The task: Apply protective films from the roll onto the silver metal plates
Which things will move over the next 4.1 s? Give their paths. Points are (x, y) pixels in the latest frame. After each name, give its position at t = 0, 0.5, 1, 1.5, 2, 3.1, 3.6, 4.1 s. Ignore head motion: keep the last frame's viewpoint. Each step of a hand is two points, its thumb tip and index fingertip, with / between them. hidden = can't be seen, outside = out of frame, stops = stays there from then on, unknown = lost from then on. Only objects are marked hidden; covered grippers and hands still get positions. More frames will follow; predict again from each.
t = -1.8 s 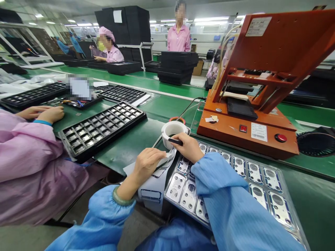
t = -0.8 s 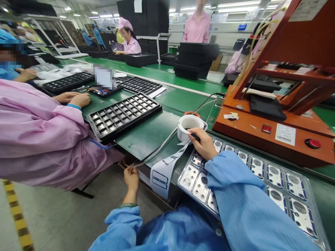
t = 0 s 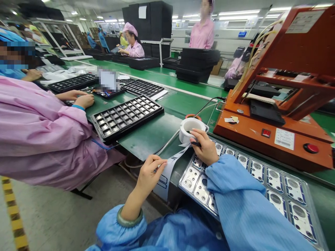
black tweezers: (196, 144) (186, 176) (241, 197) (271, 227) outside outside outside (283, 248)
blue-edged protective film: (170, 160) (156, 149) (189, 177) (227, 209) (236, 227) (259, 223) stops
left hand: (164, 164)/(167, 162) (153, 154)/(155, 153) (178, 185)/(180, 180) (211, 214)/(222, 214) (220, 225)/(220, 226) (253, 220)/(249, 226) (253, 223)/(249, 227) (254, 224)/(248, 226)
right hand: (192, 141)/(189, 134) (189, 166)/(183, 166) (217, 188)/(212, 191) (242, 215)/(239, 224) (251, 244)/outside (273, 239)/(271, 246) (272, 239)/(272, 249) (270, 237)/(272, 249)

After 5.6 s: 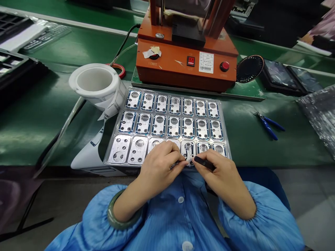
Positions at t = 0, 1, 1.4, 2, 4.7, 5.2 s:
blue-edged protective film: (188, 154) (188, 153) (188, 155) (188, 154) (188, 143) (181, 146)
silver metal plate: (188, 152) (188, 152) (188, 152) (188, 152) (190, 141) (183, 144)
left hand: (185, 160)/(182, 163) (183, 160)/(181, 161) (183, 162)/(181, 161) (182, 159)/(181, 161) (180, 168)/(179, 139) (178, 166)/(167, 171)

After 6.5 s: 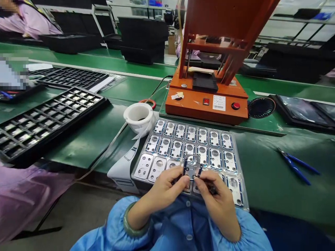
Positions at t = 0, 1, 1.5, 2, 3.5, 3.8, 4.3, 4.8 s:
black tweezers: (211, 188) (210, 190) (208, 192) (206, 195) (204, 200) (209, 206) (208, 204) (205, 199)
blue-edged protective film: (192, 172) (191, 174) (190, 175) (187, 176) (184, 178) (185, 178) (185, 178) (186, 181)
silver metal plate: (192, 174) (190, 176) (189, 177) (187, 177) (183, 179) (185, 179) stops
left hand: (189, 177)/(187, 188) (186, 172)/(185, 186) (184, 171)/(191, 170) (182, 170)/(189, 169) (176, 167)/(183, 173) (177, 168)/(182, 174) (178, 168)/(183, 175) (180, 169)/(184, 179)
right hand: (199, 181)/(199, 182) (198, 183)/(196, 184) (197, 185)/(195, 186) (195, 187)/(193, 189) (192, 192)/(191, 193) (195, 192)/(192, 193) (198, 190)/(200, 177) (193, 186)/(192, 192)

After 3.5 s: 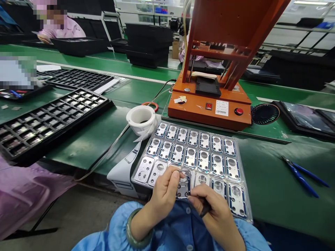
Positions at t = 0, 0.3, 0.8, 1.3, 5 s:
black tweezers: (205, 208) (209, 214) (208, 213) (205, 207) hidden
blue-edged protective film: (184, 184) (185, 184) (185, 184) (186, 187) (193, 183)
silver metal plate: (183, 185) (185, 185) (185, 185) (186, 187) (193, 183)
left hand: (176, 172)/(182, 178) (177, 173)/(182, 179) (178, 173)/(182, 180) (180, 174)/(184, 185) (181, 178)/(188, 183)
right hand: (192, 198)/(190, 200) (195, 199)/(192, 200) (198, 197)/(200, 183) (193, 192)/(192, 199) unknown

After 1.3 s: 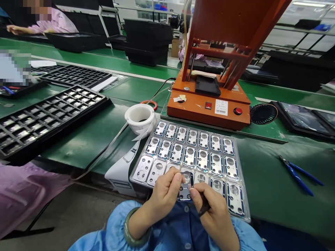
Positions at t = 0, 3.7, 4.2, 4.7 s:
blue-edged protective film: (185, 186) (192, 181) (191, 182) (190, 180)
silver metal plate: (185, 186) (192, 181) (191, 182) (190, 180)

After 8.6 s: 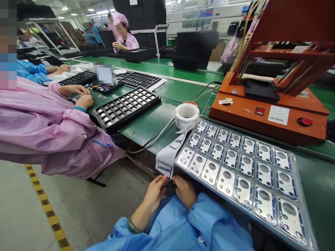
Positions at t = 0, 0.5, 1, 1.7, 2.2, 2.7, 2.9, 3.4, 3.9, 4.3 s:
black tweezers: hidden hidden (221, 217) (240, 224) (256, 225) (253, 215) (246, 200) (247, 197) (241, 196) (239, 195)
blue-edged protective film: (165, 174) (170, 183) (185, 180) (212, 193) (227, 185) (228, 178) (232, 174) (228, 177) stops
left hand: (168, 176)/(165, 177) (163, 181)/(162, 181) (182, 186)/(181, 181) (204, 187)/(198, 173) unknown
right hand: (178, 187)/(169, 182) (181, 177)/(176, 172) (204, 197)/(200, 193) (226, 201)/(224, 207) (234, 199)/(230, 203) (238, 193)/(234, 197) (243, 187)/(238, 190) (236, 188)/(232, 191) (235, 192)/(231, 193) (234, 191)/(231, 192)

